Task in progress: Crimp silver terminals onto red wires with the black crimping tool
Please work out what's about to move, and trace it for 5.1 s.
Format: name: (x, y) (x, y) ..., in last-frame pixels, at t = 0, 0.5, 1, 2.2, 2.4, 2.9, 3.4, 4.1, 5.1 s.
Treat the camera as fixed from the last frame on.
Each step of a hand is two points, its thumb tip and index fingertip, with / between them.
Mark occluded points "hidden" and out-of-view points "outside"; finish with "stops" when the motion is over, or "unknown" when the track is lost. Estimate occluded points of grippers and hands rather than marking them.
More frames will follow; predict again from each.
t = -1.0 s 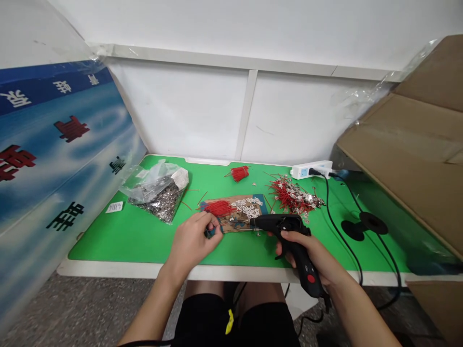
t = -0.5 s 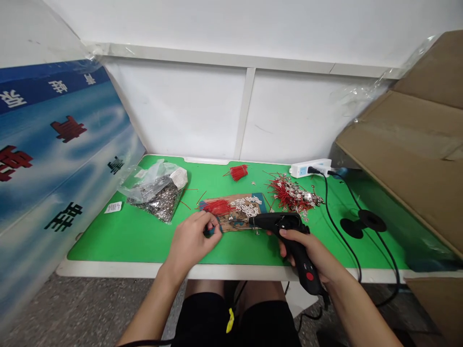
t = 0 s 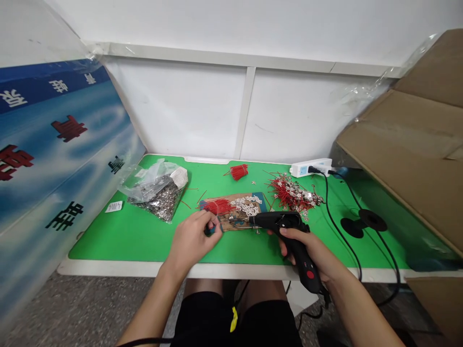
black pistol-grip crimping tool: (294, 240) (294, 239) (294, 240) (328, 232) (329, 232) (328, 231) (340, 230) (339, 231) (336, 228)
short red wire: (223, 220) (222, 220) (222, 221) (222, 223) (221, 223) (221, 223) (270, 217) hidden hidden
left hand: (216, 226)/(214, 228) (215, 226)/(215, 228) (216, 226)/(214, 228) (217, 225)/(216, 227) (217, 225)/(216, 227) (218, 225)/(218, 226) (260, 217)/(259, 220) (253, 217)/(252, 216) (250, 220)/(248, 222)
right hand: (279, 228)/(272, 237) (279, 228)/(272, 237) (278, 228)/(269, 234) (326, 219)/(307, 218) (329, 221)/(310, 220) (328, 221)/(308, 218) (341, 220)/(324, 217) (342, 221)/(322, 217) (335, 221)/(314, 216)

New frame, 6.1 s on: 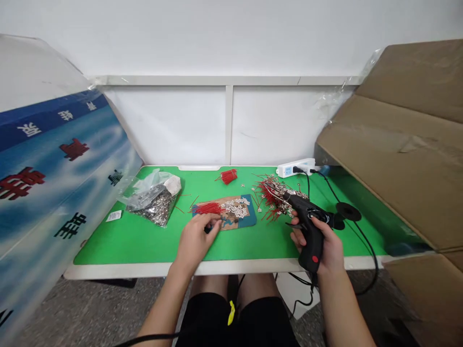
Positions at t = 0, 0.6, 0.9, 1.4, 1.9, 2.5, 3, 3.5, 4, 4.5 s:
black pistol-grip crimping tool: (310, 224) (306, 226) (304, 224) (302, 224) (304, 224) (302, 224) (302, 224) (301, 224) (297, 230) (273, 235)
left hand: (220, 223)/(220, 221) (221, 223)/(221, 222) (221, 220)/(221, 220) (219, 217)/(218, 215) (208, 215)/(209, 217) (208, 223)/(209, 216) (209, 222)/(211, 223) (210, 224)/(212, 225) (209, 225)/(211, 227) (205, 227)/(205, 230)
right hand: (311, 218)/(294, 214) (305, 217)/(291, 215) (302, 217)/(289, 215) (302, 216)/(289, 215) (303, 216)/(288, 214) (302, 216)/(288, 214) (303, 217)/(290, 214) (301, 218)/(288, 215) (295, 221)/(282, 221) (261, 226)/(255, 232)

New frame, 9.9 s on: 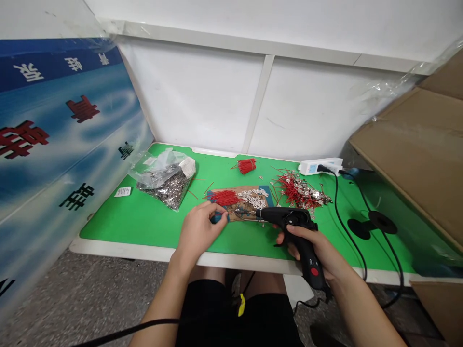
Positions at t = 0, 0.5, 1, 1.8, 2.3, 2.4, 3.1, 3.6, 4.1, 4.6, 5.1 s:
black pistol-grip crimping tool: (299, 235) (299, 235) (301, 232) (300, 231) (304, 230) (310, 230) (331, 231) (335, 230) (338, 230) (345, 229) (344, 229)
short red wire: (229, 212) (230, 212) (231, 212) (231, 211) (231, 211) (231, 211) (231, 211) (231, 211) (232, 212) (289, 200) hidden
left hand: (224, 215)/(225, 216) (225, 215)/(226, 216) (225, 214)/(226, 215) (226, 214)/(228, 215) (226, 214)/(227, 214) (226, 214)/(227, 214) (226, 213)/(227, 214) (227, 213)/(227, 213) (228, 212)/(226, 212) (286, 204)/(285, 202) (253, 202)/(256, 197)
right hand: (286, 224)/(277, 230) (285, 225)/(276, 230) (287, 221)/(275, 226) (286, 220)/(276, 226) (292, 218)/(279, 222) (300, 218)/(286, 221) (327, 221)/(311, 221) (330, 220)/(313, 218) (334, 220)/(317, 218) (349, 222)/(326, 214) (347, 221)/(324, 213)

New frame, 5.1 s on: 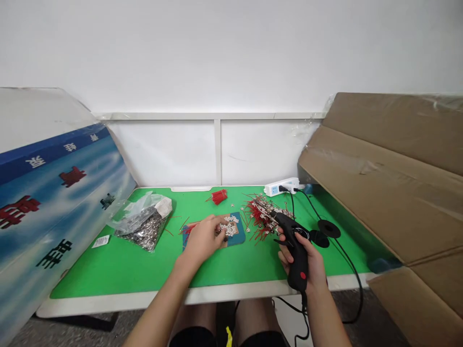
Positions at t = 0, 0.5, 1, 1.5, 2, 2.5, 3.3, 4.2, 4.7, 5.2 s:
black pistol-grip crimping tool: (294, 242) (295, 242) (294, 243) (293, 243) (293, 242) (290, 242) (282, 248) (261, 255) stops
short red wire: hidden hidden hidden hidden hidden (197, 229) (194, 236) (198, 240) stops
left hand: (223, 230)/(226, 225) (237, 223)/(236, 222) (218, 229)/(218, 233) (210, 243)/(212, 240) (206, 235)/(205, 229) (194, 232)/(197, 232) (190, 240)/(190, 244) (192, 243)/(190, 246) (192, 247)/(190, 249) (194, 249)/(191, 251)
right hand: (295, 234)/(280, 230) (294, 233)/(280, 230) (294, 234)/(279, 231) (292, 235)/(279, 231) (291, 235)/(278, 231) (290, 235)/(278, 231) (279, 241)/(268, 240) (249, 246)/(243, 251) stops

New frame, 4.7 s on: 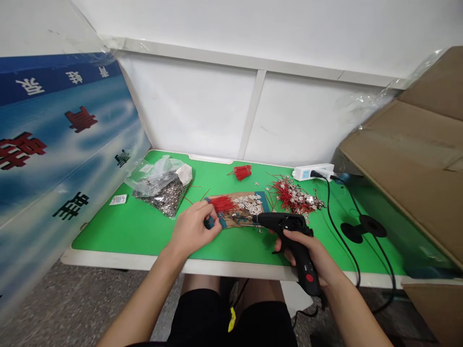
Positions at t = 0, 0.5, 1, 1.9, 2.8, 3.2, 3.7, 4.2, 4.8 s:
black pistol-grip crimping tool: (295, 241) (295, 241) (295, 239) (294, 239) (294, 237) (294, 236) (295, 236) (295, 236) (319, 238)
right hand: (282, 228)/(271, 232) (282, 228)/(271, 233) (281, 228)/(271, 233) (281, 229)/(272, 234) (282, 226)/(270, 231) (281, 225)/(270, 231) (282, 224)/(271, 230) (282, 225)/(270, 231) (314, 229)/(299, 228)

